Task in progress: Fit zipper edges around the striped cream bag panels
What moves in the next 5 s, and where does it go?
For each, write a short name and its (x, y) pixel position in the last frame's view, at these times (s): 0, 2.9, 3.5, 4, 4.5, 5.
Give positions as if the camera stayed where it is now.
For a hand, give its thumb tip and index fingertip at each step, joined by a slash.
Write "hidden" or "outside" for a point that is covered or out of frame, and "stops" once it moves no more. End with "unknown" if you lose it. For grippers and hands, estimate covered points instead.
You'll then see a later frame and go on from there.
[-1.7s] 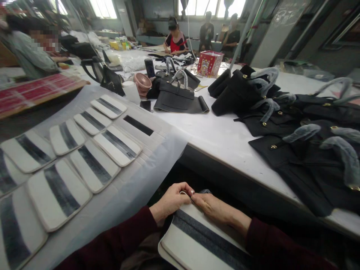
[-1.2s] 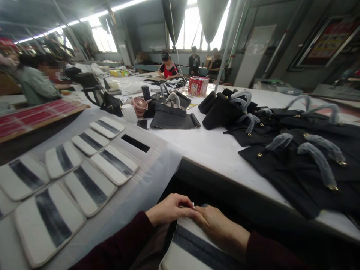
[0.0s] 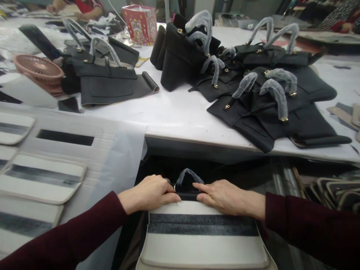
black handbag with striped cream base panel: (202, 226) (201, 226) (208, 231) (203, 228) (201, 231) (198, 232)
left hand: (179, 197)/(174, 202) outside outside outside outside/(210, 264) outside/(201, 269)
right hand: (199, 199)/(193, 187) (255, 218)/(246, 208) (253, 225)/(247, 212) (235, 262)/(232, 247) (221, 214)/(212, 200) (203, 209)/(196, 201)

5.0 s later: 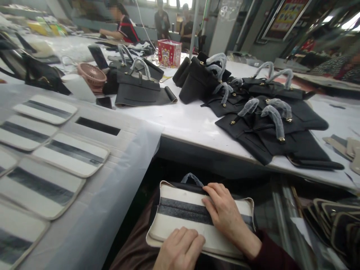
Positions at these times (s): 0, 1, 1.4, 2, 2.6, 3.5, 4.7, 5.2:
left hand: (196, 243)/(202, 244) (168, 247)/(174, 242) (172, 247)/(178, 241) (179, 234)/(177, 215) (223, 209)/(221, 189) (222, 212)/(225, 193) unknown
right hand: (207, 197)/(202, 191) (206, 263)/(201, 245) (215, 263)/(210, 251) (223, 268)/(212, 251) (227, 268)/(217, 255) (264, 238)/(244, 221) unknown

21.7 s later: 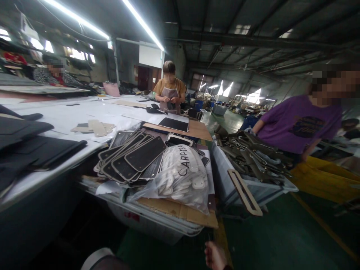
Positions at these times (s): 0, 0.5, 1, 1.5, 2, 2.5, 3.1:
right hand: (206, 240)/(206, 245) (174, 252)/(178, 264) unknown

